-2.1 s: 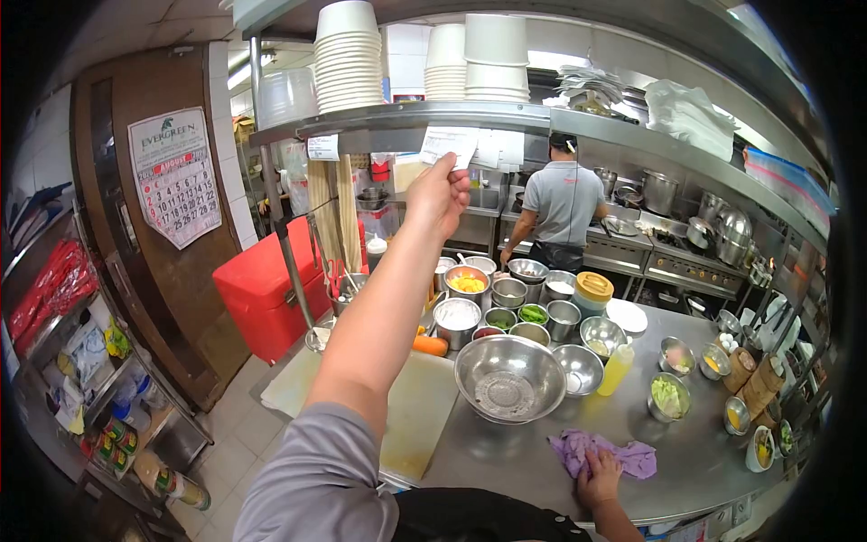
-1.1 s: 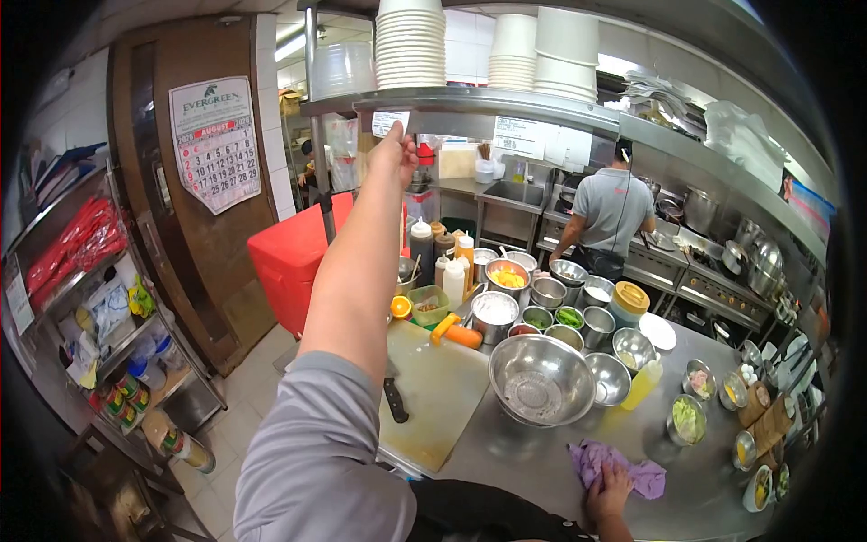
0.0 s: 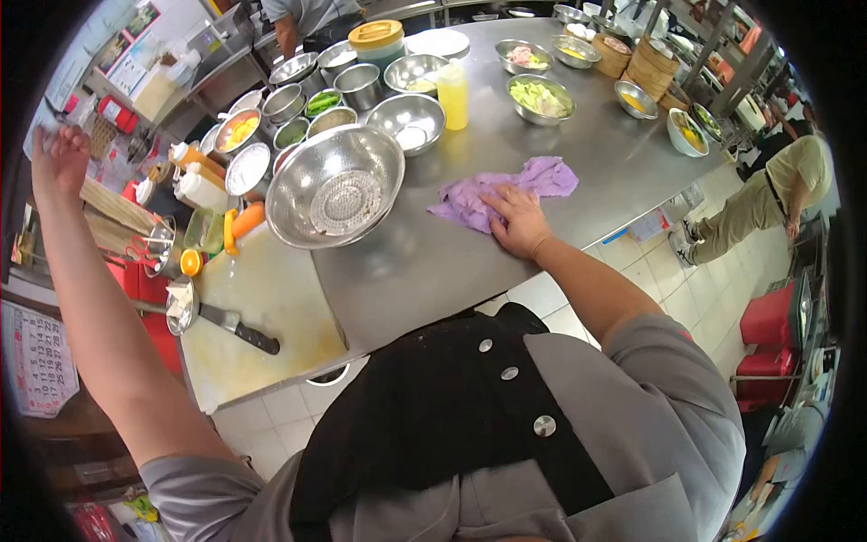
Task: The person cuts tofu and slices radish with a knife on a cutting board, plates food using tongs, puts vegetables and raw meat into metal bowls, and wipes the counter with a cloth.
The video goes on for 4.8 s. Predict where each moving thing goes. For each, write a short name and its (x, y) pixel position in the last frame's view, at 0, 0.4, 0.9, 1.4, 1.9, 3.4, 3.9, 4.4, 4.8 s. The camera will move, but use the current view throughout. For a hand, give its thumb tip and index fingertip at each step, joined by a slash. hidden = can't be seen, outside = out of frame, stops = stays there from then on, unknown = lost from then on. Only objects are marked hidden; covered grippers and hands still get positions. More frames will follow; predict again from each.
purple cloth: (501, 192) (502, 192) (503, 195) (482, 116) (474, 142) (460, 145) stops
black-handled kitchen knife: (230, 322) (230, 322) (230, 322) (230, 322) (230, 322) (220, 327) (314, 320) (289, 337) (284, 344)
peeled white radish: hidden hidden hidden hidden hidden (226, 384) (240, 346) (247, 326) (251, 327)
left hand: (49, 127)/(62, 128) (56, 116)/(67, 110) (228, 250)/(247, 246) (391, 290)/(388, 292) (388, 291)/(380, 290) (230, 404)/(220, 395) (248, 358)/(232, 339) (252, 336)/(244, 318) (255, 332)/(247, 315)
right hand: (496, 219)/(486, 197) (496, 218)/(485, 196) (502, 222)/(492, 201) (489, 119)/(492, 113) (459, 92)/(460, 91) (259, 347)/(243, 325) (352, 351)/(354, 340) (334, 385)/(336, 369) (336, 392)/(334, 374)

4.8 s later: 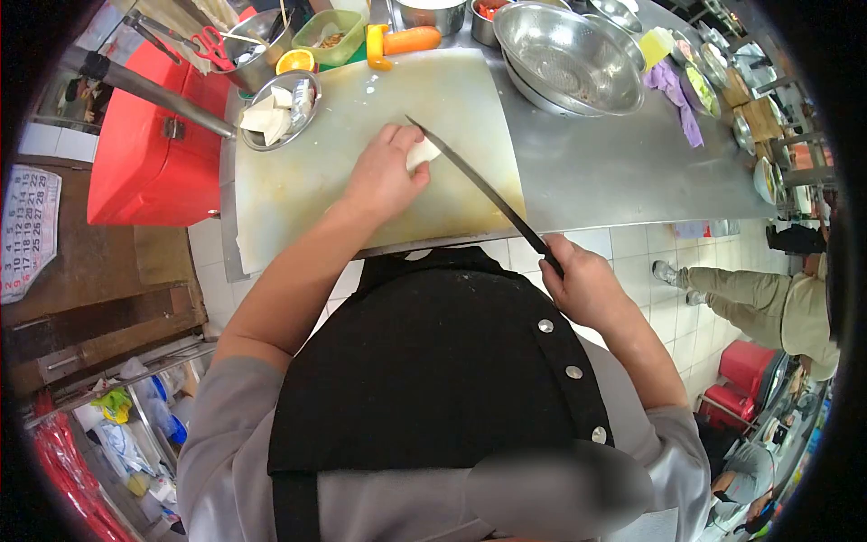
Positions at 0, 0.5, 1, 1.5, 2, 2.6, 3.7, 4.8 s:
black-handled kitchen knife: (485, 190) (476, 191) (476, 198) (474, 196) (473, 193) (466, 192) (464, 207) (459, 197)
peeled white radish: (417, 156) (424, 152) (414, 159) (409, 161) (406, 164) (401, 167) (391, 170) (385, 170)
left hand: (422, 164)/(418, 139) (424, 163)/(425, 136) (416, 167)/(412, 145) (410, 172)/(403, 149) (405, 177)/(397, 151) (398, 180)/(389, 158) (395, 181)/(390, 156) (383, 186)/(374, 164)
right hand: (548, 267)/(550, 244) (528, 253)/(535, 244) (534, 263)/(541, 252) (536, 268)/(544, 254) (542, 265)/(550, 253) (536, 266)/(544, 252) (521, 261)/(527, 248) (531, 262)/(539, 248)

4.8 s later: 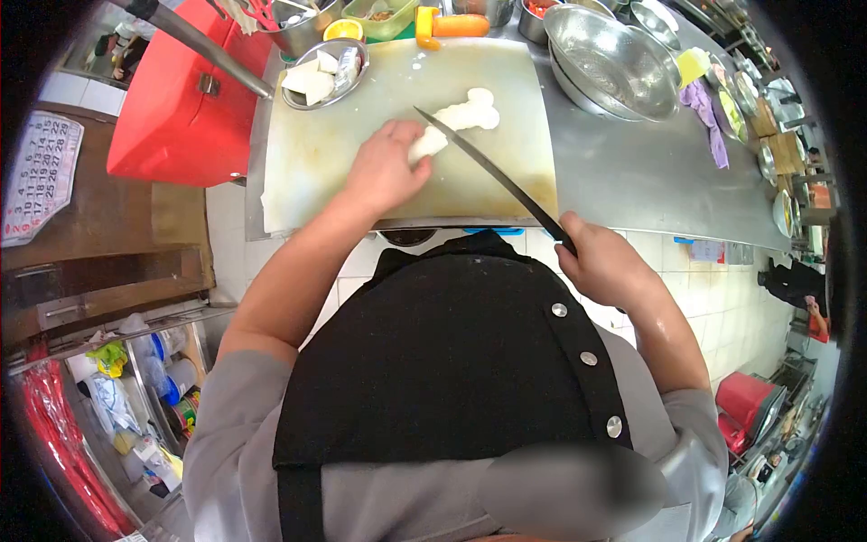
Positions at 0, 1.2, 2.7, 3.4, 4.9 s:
black-handled kitchen knife: (499, 176) (493, 187) (483, 191) (484, 189) (476, 187)
peeled white radish: (427, 142) (421, 149) (417, 151) (413, 149) (397, 158)
left hand: (423, 157)/(416, 135) (421, 159)/(421, 135) (413, 168)/(414, 137) (408, 165)/(414, 134) (395, 170)/(389, 142)
right hand: (563, 248)/(571, 236) (552, 245)/(558, 234) (538, 245)/(546, 234) stops

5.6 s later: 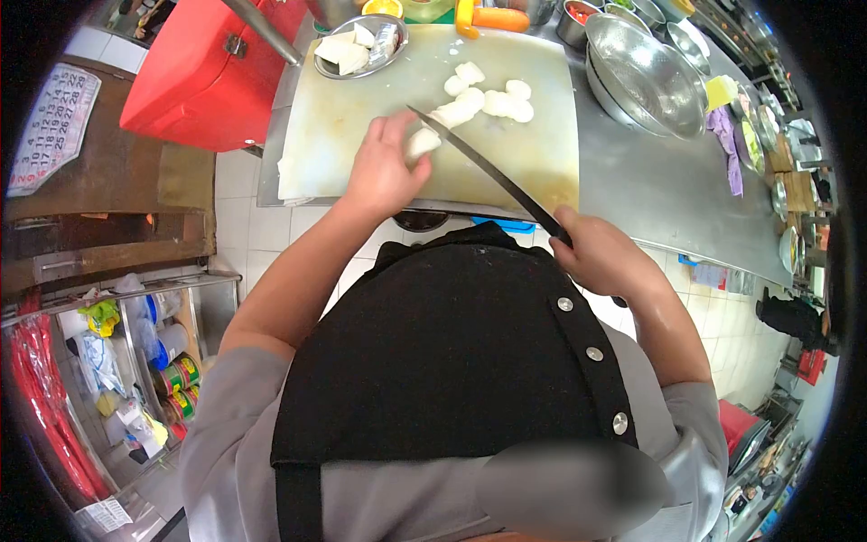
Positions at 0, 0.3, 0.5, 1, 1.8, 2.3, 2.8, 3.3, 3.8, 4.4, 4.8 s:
black-handled kitchen knife: (496, 173) (489, 179) (488, 185) (490, 180) (485, 185) (488, 182) (480, 189) (559, 188) (568, 101) (588, 130) (588, 130)
peeled white radish: (423, 141) (419, 143) (418, 143) (415, 146) (407, 148) (404, 149) (402, 151) hidden hidden hidden hidden
bunch of white radish slices: (458, 110) (458, 110) (458, 110) (458, 110) (458, 110) (458, 110) (458, 110) (458, 110) (465, 109) (530, 124) (676, 2)
left hand: (421, 152)/(416, 128) (418, 155)/(413, 134) (419, 155)/(417, 127) (417, 156)/(409, 136) (410, 158)/(402, 143) (403, 161)/(393, 145) (403, 162)/(395, 150) (410, 157)/(402, 125) (457, 131)/(450, 99) (537, 137)/(548, 99) (693, 30)/outside
right hand: (558, 242)/(564, 231) (554, 245)/(562, 232) (545, 240)/(552, 228) (556, 244)/(563, 231) (552, 245)/(559, 231) (562, 248)/(569, 236) (550, 243)/(555, 228) (618, 252)/(615, 236) (594, 159)/(601, 138) (559, 73)/(497, 86) (709, 14)/outside

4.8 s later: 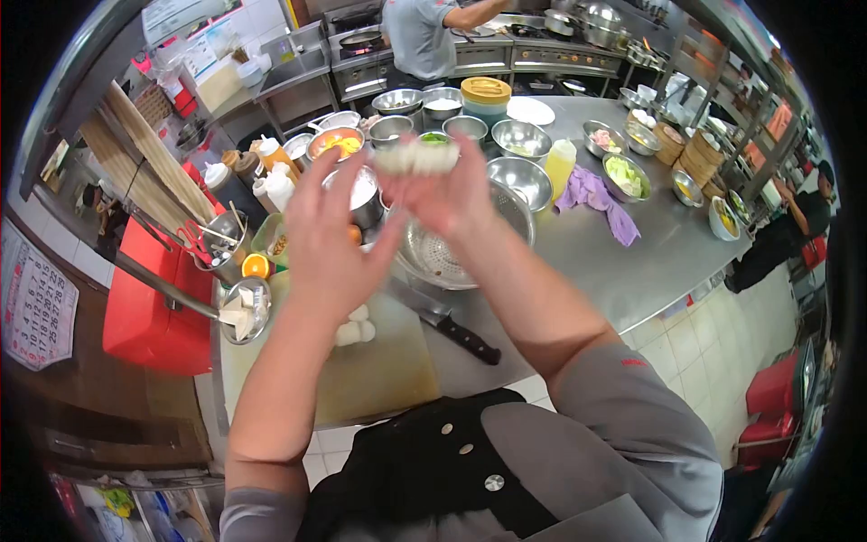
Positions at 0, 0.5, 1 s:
bunch of white radish slices: (415, 159) (473, 109) hidden
left hand: (387, 223)/(361, 168) (299, 433)/(282, 424) (297, 406)/(285, 399)
right hand: (451, 135)/(412, 139) (481, 92)/(470, 104) (437, 79)/(431, 87)

